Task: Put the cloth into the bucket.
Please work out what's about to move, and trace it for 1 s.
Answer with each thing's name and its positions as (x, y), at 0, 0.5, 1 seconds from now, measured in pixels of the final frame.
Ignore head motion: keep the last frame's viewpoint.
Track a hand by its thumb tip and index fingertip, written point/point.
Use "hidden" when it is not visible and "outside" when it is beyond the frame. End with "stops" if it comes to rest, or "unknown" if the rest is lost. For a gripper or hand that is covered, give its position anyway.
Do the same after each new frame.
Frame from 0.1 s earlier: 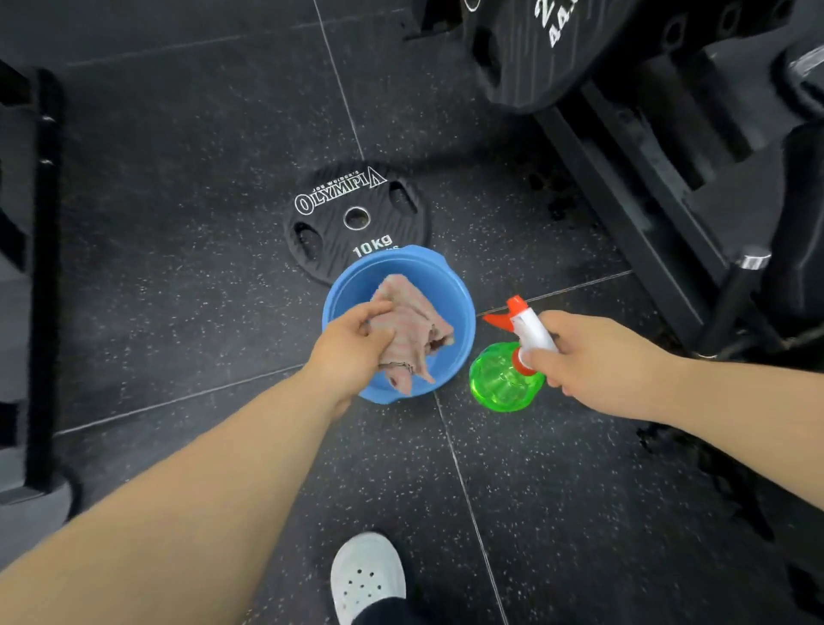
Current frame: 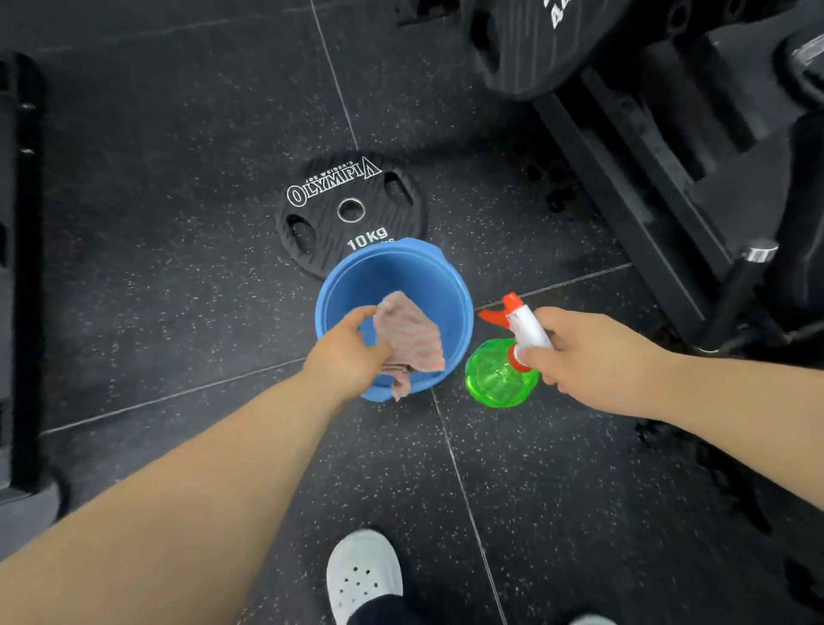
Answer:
green spray bottle with white and orange trigger: (507, 360) (515, 394) (497, 407)
left hand: (390, 341)/(382, 310) (512, 411)/(507, 368) (467, 402)/(482, 392)
right hand: (515, 349)/(520, 345) (520, 393)/(522, 389) (512, 398)/(515, 400)

